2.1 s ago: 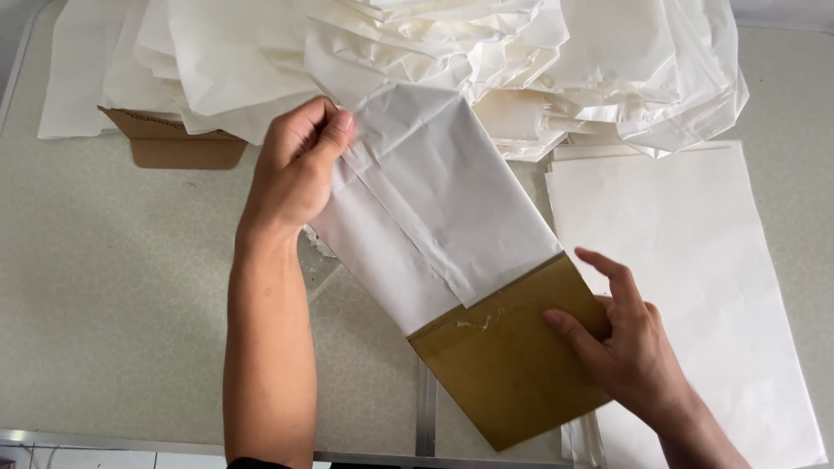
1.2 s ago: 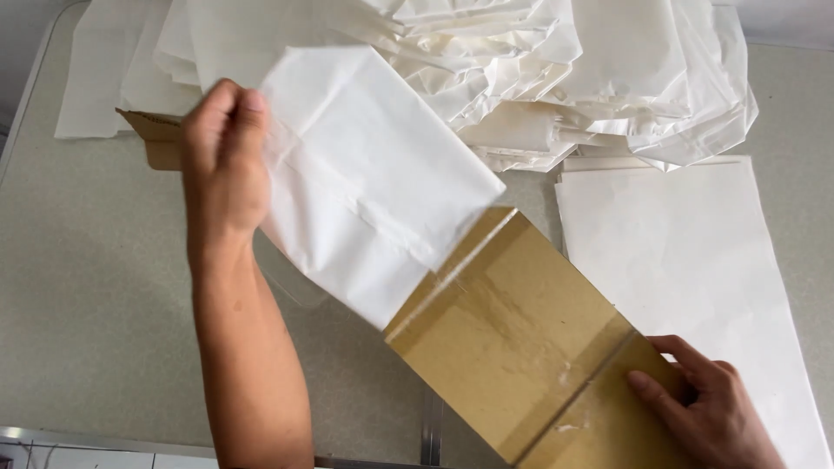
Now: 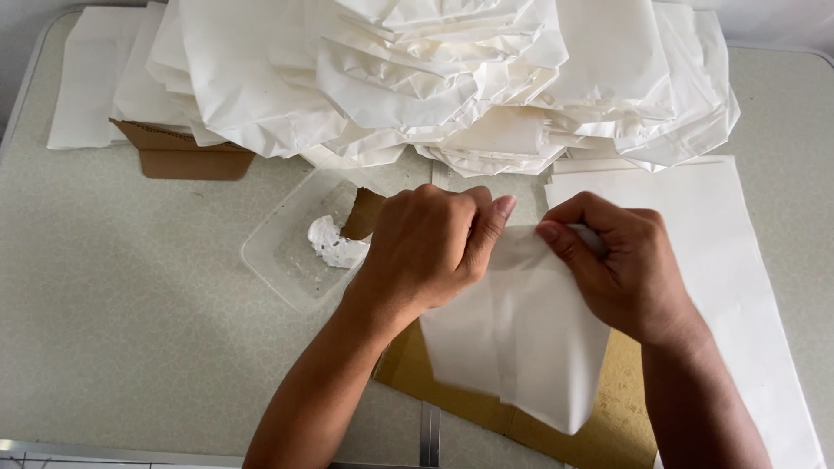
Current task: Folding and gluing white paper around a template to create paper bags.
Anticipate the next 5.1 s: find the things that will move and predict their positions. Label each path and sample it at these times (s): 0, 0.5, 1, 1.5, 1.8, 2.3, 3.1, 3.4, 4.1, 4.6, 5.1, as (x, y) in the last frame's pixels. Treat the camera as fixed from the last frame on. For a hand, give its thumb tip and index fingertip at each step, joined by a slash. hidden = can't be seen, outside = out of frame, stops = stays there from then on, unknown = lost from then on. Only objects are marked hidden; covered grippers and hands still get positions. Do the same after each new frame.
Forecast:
folded white paper bag: (515, 319) (503, 298) (475, 232) (407, 225) (431, 239) outside outside outside outside outside outside
stack of white paper bags: (437, 59) (437, 59) (437, 59) (437, 59) (437, 59) (437, 59) (430, 71) (430, 61) outside (234, 44) (220, 35)
left hand: (504, 201)/(463, 242) (500, 217)/(459, 200) (304, 148)/(306, 77) (440, 318)/(419, 264) (414, 371)/(390, 279) (462, 306)/(443, 280) outside outside outside outside outside
right hand: (546, 227)/(550, 238) (552, 222)/(552, 234) (610, 216)/(632, 209) (509, 287)/(504, 258) (526, 307)/(511, 287) (596, 126)/(633, 123) outside outside outside (272, 4)/outside (418, 62)/outside

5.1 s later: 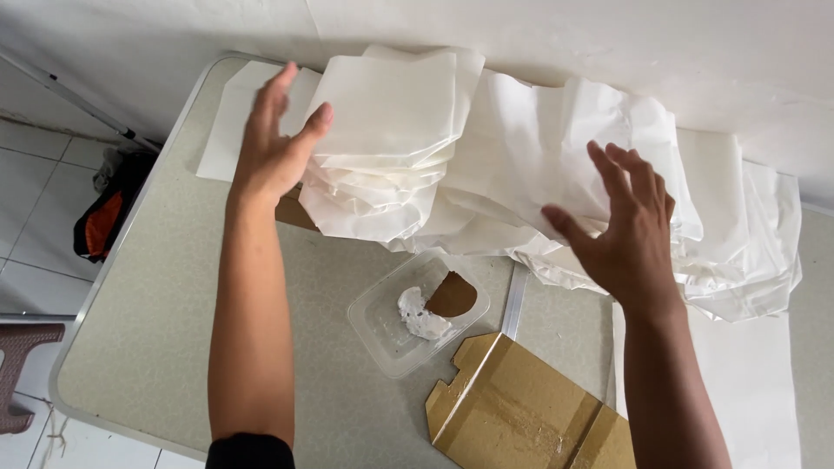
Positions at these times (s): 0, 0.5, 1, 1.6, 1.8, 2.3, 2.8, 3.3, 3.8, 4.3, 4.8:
brown cardboard template: (532, 410) (532, 410) (532, 410) (532, 410) (532, 410) (532, 410) (542, 423) (564, 431) (523, 393) (493, 388) (504, 372)
loose crumpled white paper bags: (586, 156) (617, 155) (651, 142) (594, 154) (586, 154) (570, 188) stops
white paper sheet: (730, 391) (730, 391) (730, 391) (730, 391) (730, 391) (730, 391) (730, 391) (730, 391) (730, 391) (730, 391) (750, 468)
left hand: (328, 108)/(291, 64) (446, 234)/(419, 132) (535, 252)/(526, 202) (560, 242)/(545, 229) (522, 271)/(528, 276) (557, 457)/(513, 451) (534, 468)/(530, 443) (555, 464)/outside (487, 399)/(491, 375) (451, 394)/(444, 366) (661, 451)/(679, 396)
right hand: (547, 212)/(593, 146) (559, 223)/(560, 182) (668, 197)/(663, 169) (579, 206)/(570, 182) (548, 207)/(540, 178) (575, 367)/(590, 327) (571, 417)/(580, 374) (593, 393)/(582, 391) (614, 368)/(614, 362) (682, 376)/(743, 347) (689, 374)/(762, 350)

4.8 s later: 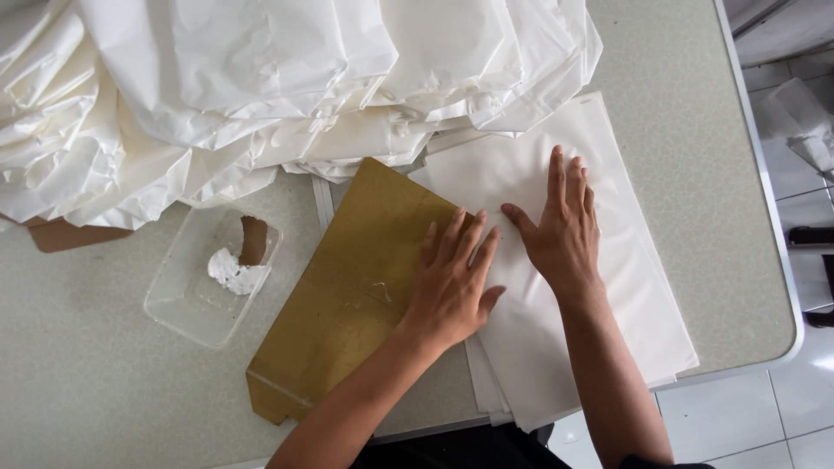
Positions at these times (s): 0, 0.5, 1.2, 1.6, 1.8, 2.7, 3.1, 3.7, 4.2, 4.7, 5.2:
brown cardboard template: (358, 289) (358, 289) (358, 289) (341, 220) (348, 209) (364, 219) (371, 192) (483, 185) (376, 253) (398, 245) (378, 245)
white paper sheet: (560, 267) (553, 271) (434, 311) (400, 362) (392, 368) (394, 362) (393, 344) (393, 353) (390, 406) (392, 420) (387, 407)
left hand: (500, 288)/(497, 231) (456, 222)/(449, 190) (348, 330)/(343, 311) (294, 337)/(292, 344) (309, 327)/(301, 335) (279, 375)/(267, 400) (287, 380)/(271, 361) (288, 358)/(246, 331) (341, 320)/(316, 283) (328, 315)/(306, 274) (333, 322)/(299, 275)
right hand: (503, 205)/(558, 148) (534, 199)/(539, 170) (406, 333)/(404, 312) (391, 243)/(403, 199) (395, 216)/(412, 183) (393, 167)/(375, 156) (461, 112)/(478, 101) (585, 52)/(621, 41) (379, 167)/(390, 129) (432, 170)/(431, 160) (410, 170)/(413, 163)

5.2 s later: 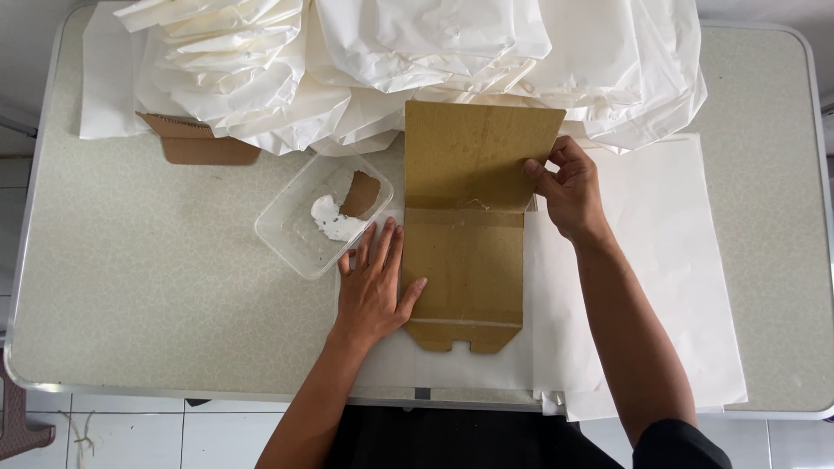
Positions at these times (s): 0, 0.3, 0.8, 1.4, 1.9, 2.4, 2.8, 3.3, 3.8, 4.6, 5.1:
brown cardboard template: (469, 224) (472, 224) (472, 222) (468, 222) (468, 228) (467, 225) (467, 220) (465, 219) (461, 215) (458, 202) (458, 202)
left hand: (424, 281)/(401, 232) (426, 284)/(408, 230) (428, 283)/(410, 232) (410, 277)/(391, 236) (423, 277)/(400, 230) (447, 285)/(435, 236) (445, 298)/(440, 241) stops
right hand: (529, 159)/(534, 154) (528, 171)/(538, 160) (529, 172)/(540, 164) (519, 170)/(529, 164) (524, 177)/(532, 172) (519, 176)/(528, 163) (522, 169)/(531, 159) (516, 170)/(526, 158) (530, 199)/(543, 190) (540, 241)/(557, 203) (552, 240)/(555, 202)

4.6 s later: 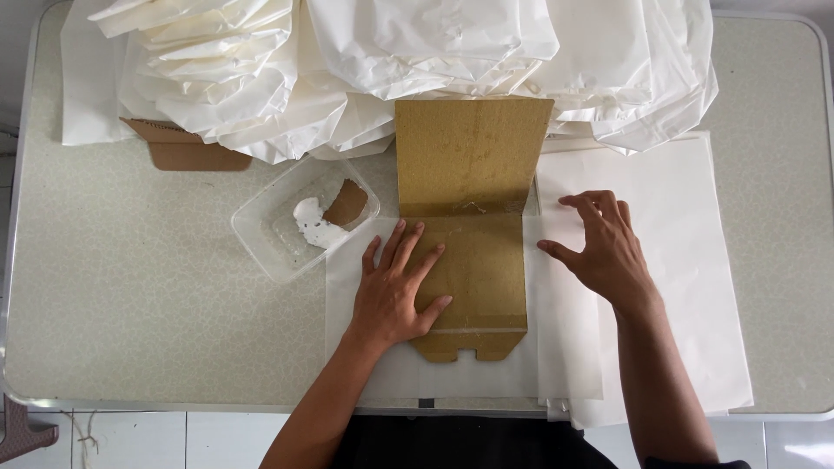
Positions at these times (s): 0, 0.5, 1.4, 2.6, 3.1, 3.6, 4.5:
white paper sheet: (463, 373) (470, 371) (476, 343) (476, 336) (377, 296) stops
small cardboard glue spreader: (345, 203) (345, 203) (345, 203) (345, 203) (345, 203) (302, 202) (299, 212)
left hand: (449, 300)/(443, 248) (449, 300)/(441, 249) (449, 302)/(445, 250) (470, 310)/(470, 267) (463, 309)/(464, 281) (462, 316)/(463, 284) (464, 310)/(457, 288)
right hand: (545, 247)/(562, 207) (557, 246)/(560, 206) (470, 274)/(464, 238) (471, 279)/(466, 245) (359, 210)/(330, 209) (294, 185)/(289, 195) (297, 205)/(275, 180)

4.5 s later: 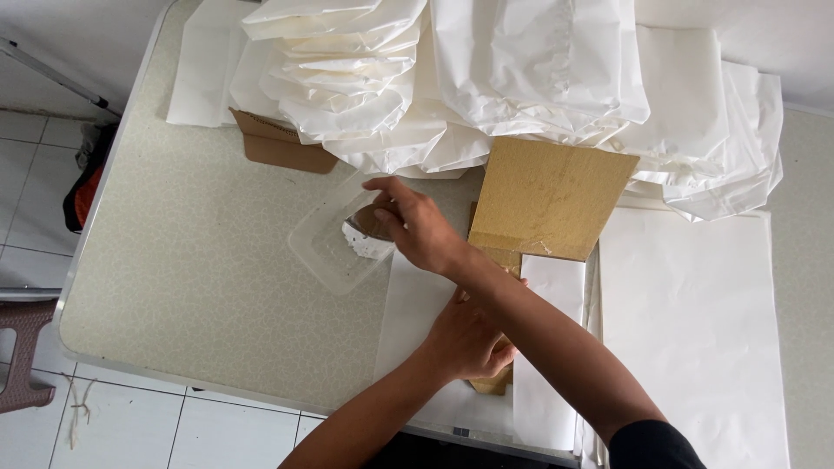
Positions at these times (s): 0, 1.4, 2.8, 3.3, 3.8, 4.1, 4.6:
small cardboard glue spreader: (373, 219) (533, 263) (543, 277) (539, 267) stops
left hand: (526, 340)/(519, 318) (527, 345)/(528, 311) (526, 342)/(527, 313) (515, 324)/(511, 304) (501, 290)/(512, 277) (500, 279)/(526, 261) (501, 279)/(522, 264)
right hand: (380, 212)/(367, 186) (553, 277)/(524, 267) (561, 285)/(544, 285) (556, 284)/(532, 282) (556, 287)/(529, 282) (555, 289)/(528, 281) (552, 290)/(530, 289)

